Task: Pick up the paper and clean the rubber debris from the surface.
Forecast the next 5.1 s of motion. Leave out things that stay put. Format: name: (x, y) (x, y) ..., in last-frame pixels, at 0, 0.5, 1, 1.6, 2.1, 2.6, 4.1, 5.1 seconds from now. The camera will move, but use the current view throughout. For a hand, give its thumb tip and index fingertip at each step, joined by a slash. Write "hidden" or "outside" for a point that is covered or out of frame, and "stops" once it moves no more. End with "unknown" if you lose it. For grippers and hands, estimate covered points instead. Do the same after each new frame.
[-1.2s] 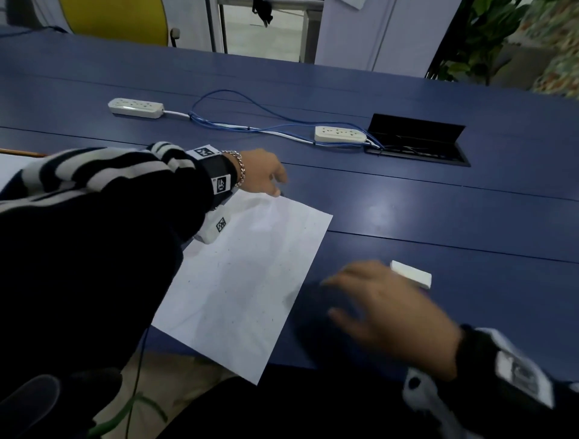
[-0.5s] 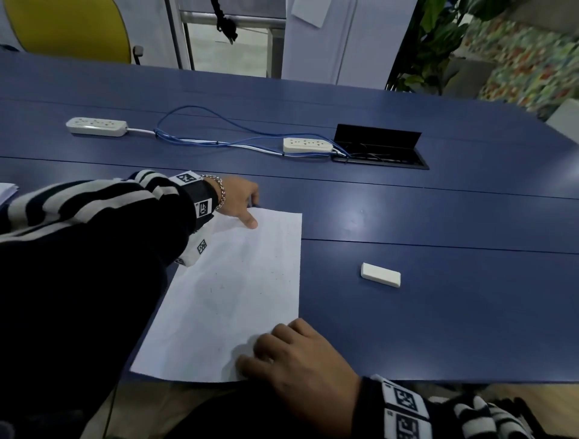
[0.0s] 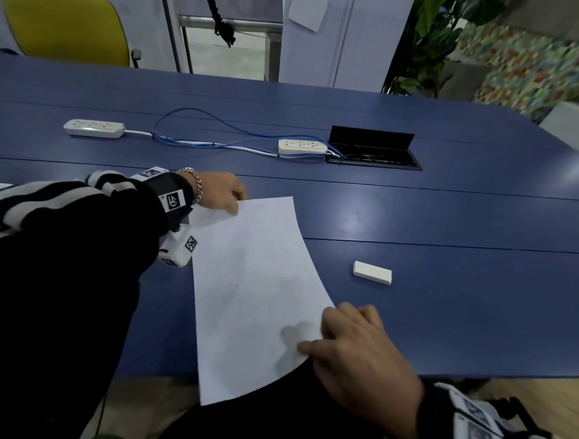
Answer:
white sheet of paper: (253, 294) (288, 293) (390, 436) outside (462, 424) (456, 426) (444, 424) (458, 418)
left hand: (236, 211)/(241, 208) (218, 238)/(225, 233) (288, 415)/(323, 369) outside (444, 416)/(445, 418) (439, 415)/(448, 420) (428, 371)/(446, 380) (435, 401)/(443, 407)
right hand: (315, 363)/(301, 354) (400, 326)/(383, 314) outside/(529, 404) outside outside outside/(477, 430) outside outside/(470, 426)

